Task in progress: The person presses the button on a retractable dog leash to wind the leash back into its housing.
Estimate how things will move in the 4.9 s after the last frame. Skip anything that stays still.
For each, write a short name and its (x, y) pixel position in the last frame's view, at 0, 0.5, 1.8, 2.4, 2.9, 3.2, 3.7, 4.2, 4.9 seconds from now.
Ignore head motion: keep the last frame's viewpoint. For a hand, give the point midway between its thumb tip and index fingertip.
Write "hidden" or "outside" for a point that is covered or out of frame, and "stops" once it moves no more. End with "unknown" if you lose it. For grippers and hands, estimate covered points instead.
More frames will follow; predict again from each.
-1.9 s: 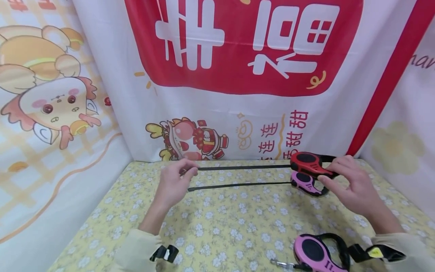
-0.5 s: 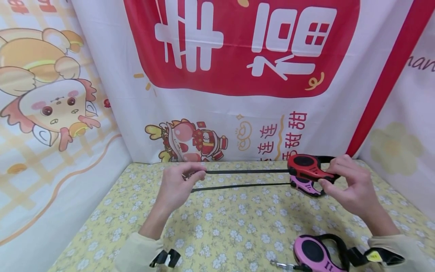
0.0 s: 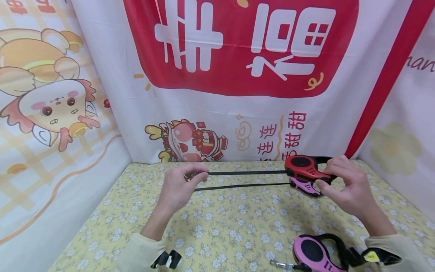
red retractable dog leash: (309, 168) (306, 169) (302, 172) (300, 173) stops
left hand: (205, 172) (206, 173) (209, 180) (210, 179) (210, 178) (210, 178) (212, 179) (213, 179) (214, 181)
right hand: (315, 182) (313, 182) (309, 184) (307, 185) stops

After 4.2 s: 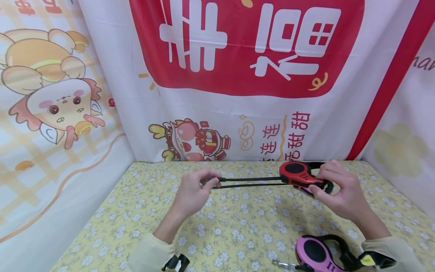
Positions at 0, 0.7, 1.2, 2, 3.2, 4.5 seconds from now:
red retractable dog leash: (302, 175) (301, 175) (300, 176) (299, 177) (295, 178) (293, 179)
left hand: (216, 179) (217, 181) (218, 182) (217, 183) (219, 183) (221, 187)
right hand: (309, 186) (307, 186) (306, 187) (305, 188) (302, 190) (300, 191)

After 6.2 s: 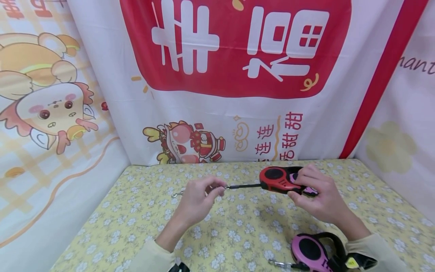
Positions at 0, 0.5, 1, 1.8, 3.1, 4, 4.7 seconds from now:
left hand: (221, 187) (222, 189) (223, 190) (223, 193) (226, 193) stops

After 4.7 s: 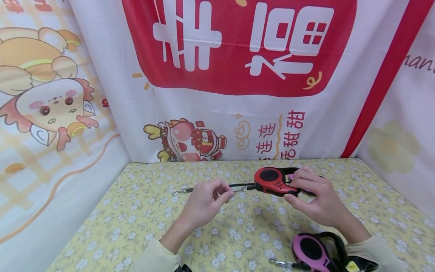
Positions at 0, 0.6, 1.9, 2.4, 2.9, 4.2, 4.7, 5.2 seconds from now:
red retractable dog leash: (277, 181) (280, 181) (315, 206) (316, 209) stops
pink retractable dog leash: (291, 176) (291, 176) (291, 176) (291, 176) (291, 176) (297, 178) (296, 180) (306, 175)
left hand: (229, 195) (232, 193) (273, 219) (269, 217) (225, 192) (190, 192) (185, 182) (183, 166)
right hand: (282, 195) (285, 194) (321, 219) (321, 207) (306, 185) (307, 188) (305, 185) (316, 176)

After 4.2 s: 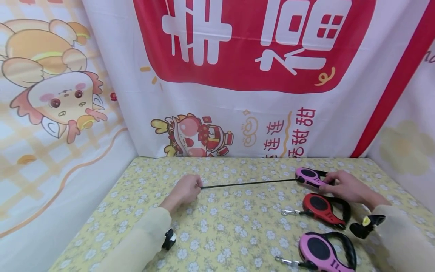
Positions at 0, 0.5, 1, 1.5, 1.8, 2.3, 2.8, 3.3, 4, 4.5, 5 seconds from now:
pink retractable dog leash: (313, 178) (314, 180) (326, 174) (334, 167) (336, 163) (329, 158) (326, 157) (321, 160) (317, 162) (315, 163) (314, 164)
left hand: (196, 188) (192, 178) (189, 162) (182, 159) (182, 159) (184, 159) (188, 160) (193, 162) (198, 163) (200, 165) (203, 166)
right hand: (315, 187) (314, 184) (326, 175) (334, 173) (333, 171) (333, 169) (330, 169) (325, 171) (320, 173) stops

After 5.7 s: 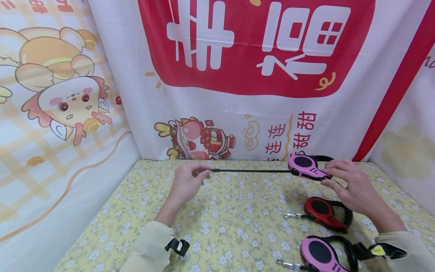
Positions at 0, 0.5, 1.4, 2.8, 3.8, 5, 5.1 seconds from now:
left hand: (207, 169) (209, 170) (209, 171) (211, 173) (212, 174) stops
right hand: (317, 178) (316, 179) (314, 180) (312, 181) (310, 182) stops

